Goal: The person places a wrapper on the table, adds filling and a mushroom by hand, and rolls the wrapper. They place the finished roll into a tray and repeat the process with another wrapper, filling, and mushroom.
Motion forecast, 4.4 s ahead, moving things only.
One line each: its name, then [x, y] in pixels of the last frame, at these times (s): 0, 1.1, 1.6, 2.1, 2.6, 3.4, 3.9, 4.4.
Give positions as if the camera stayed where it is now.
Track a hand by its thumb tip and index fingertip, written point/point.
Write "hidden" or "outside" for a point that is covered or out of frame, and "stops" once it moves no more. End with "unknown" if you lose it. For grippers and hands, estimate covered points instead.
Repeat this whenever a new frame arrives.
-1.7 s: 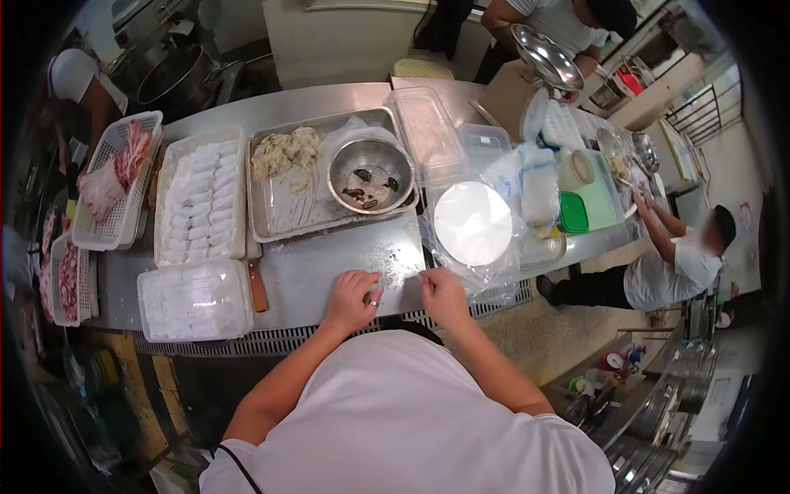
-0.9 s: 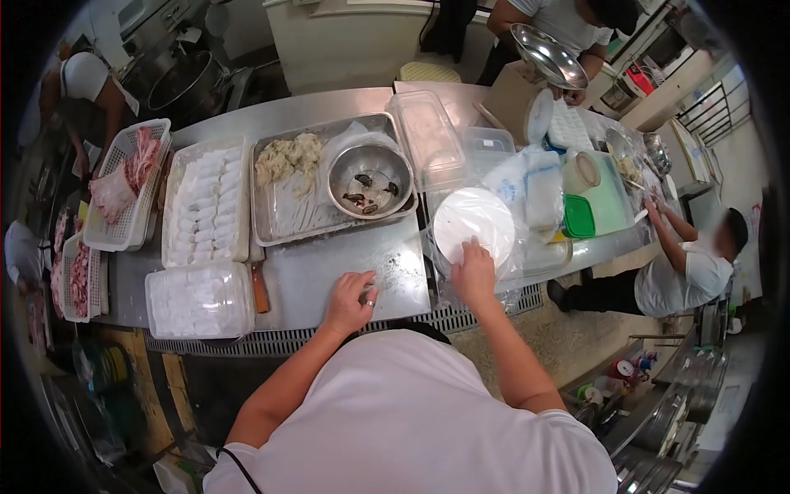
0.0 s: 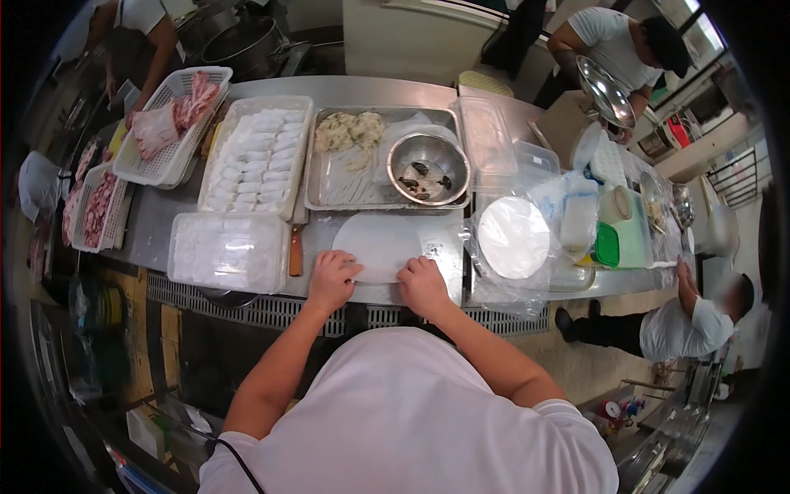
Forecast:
portion of pale filling: hidden hidden hidden [350, 148] [342, 159] [334, 201] [341, 200] [339, 195]
left hand: [349, 280]/[359, 269] [358, 268]/[358, 257] stops
right hand: [403, 285]/[402, 278] [401, 281]/[411, 256] [353, 161]/[356, 145] [352, 159]/[352, 149] [350, 163]/[341, 157] [335, 203]/[335, 202] [337, 201]/[342, 202] [335, 189]/[329, 189]

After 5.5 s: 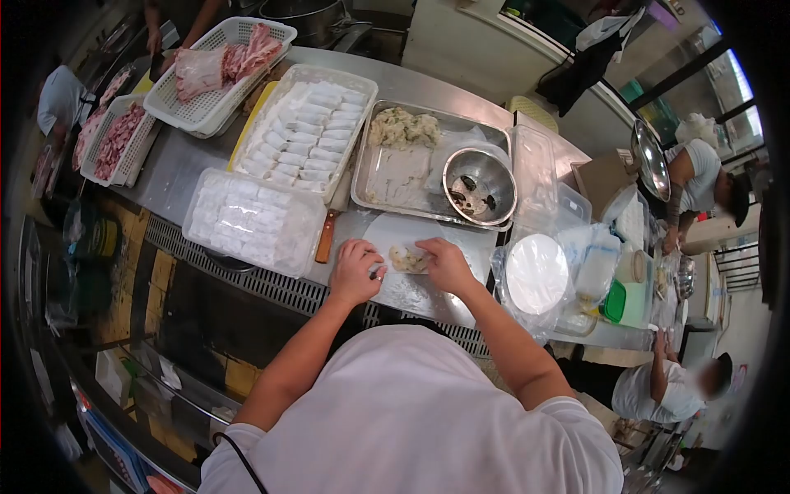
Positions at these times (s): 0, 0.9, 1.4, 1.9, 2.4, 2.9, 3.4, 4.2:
dark mushroom slice: [468, 182] [468, 182] [468, 182] [468, 182] [468, 182] [468, 182] [463, 181] [409, 262]
right hand: [427, 262]/[417, 246] [401, 211]/[398, 195] [393, 182]/[385, 173] [406, 229]/[394, 225] [419, 262]/[415, 258] [488, 195]/[485, 190] [466, 185]/[472, 183] [415, 265]/[415, 262]

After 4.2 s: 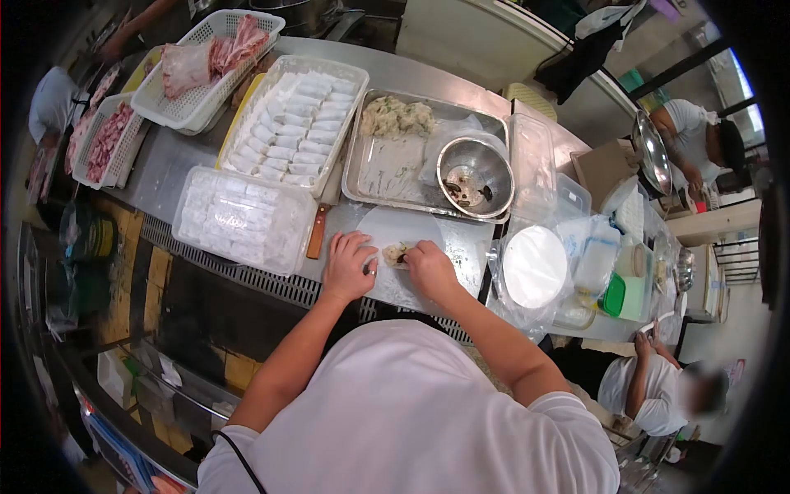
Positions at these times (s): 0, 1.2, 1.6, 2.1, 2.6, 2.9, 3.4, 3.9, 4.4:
round white wrapper: [399, 240] [401, 248] [404, 251] [396, 257] [397, 275] [398, 269] stops
left hand: [373, 263]/[373, 251] [382, 270]/[375, 268] [392, 283]/[399, 266] [382, 300]/[396, 264] [387, 299]/[395, 288] [393, 280]/[394, 276] [385, 281]/[393, 270] [393, 274]/[401, 260] [390, 276]/[401, 259]
right hand: [409, 259]/[409, 256] [419, 271]/[421, 271] [407, 278]/[406, 268] [408, 293]/[407, 268] [402, 302]/[403, 289] [406, 288]/[405, 277] [402, 285]/[404, 276] [404, 273]/[405, 260] [411, 226]/[421, 207]

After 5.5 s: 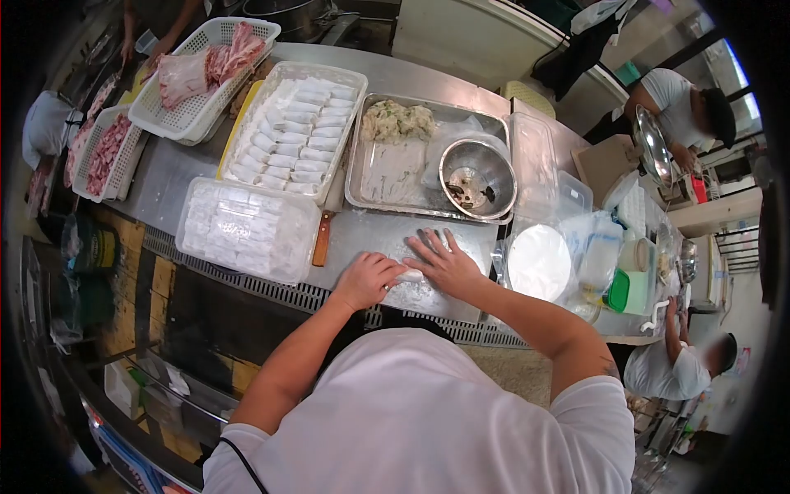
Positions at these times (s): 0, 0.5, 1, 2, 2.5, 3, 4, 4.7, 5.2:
round white wrapper: [406, 274] [396, 272] [396, 255] [295, 93] [308, 85] stops
left hand: [396, 284]/[405, 269] [397, 277]/[403, 261] [396, 261]/[398, 245] [374, 259]/[365, 240] [376, 261]/[367, 241] [395, 270]/[395, 250] [427, 286]/[432, 269] stops
right hand: [429, 272]/[404, 257] [408, 282]/[405, 264] [406, 270]/[405, 247] [280, 99]/[284, 93] [291, 105]/[292, 99] [437, 286]/[437, 280] [518, 294]/[522, 287] [523, 282]/[529, 278] [517, 284]/[520, 284]

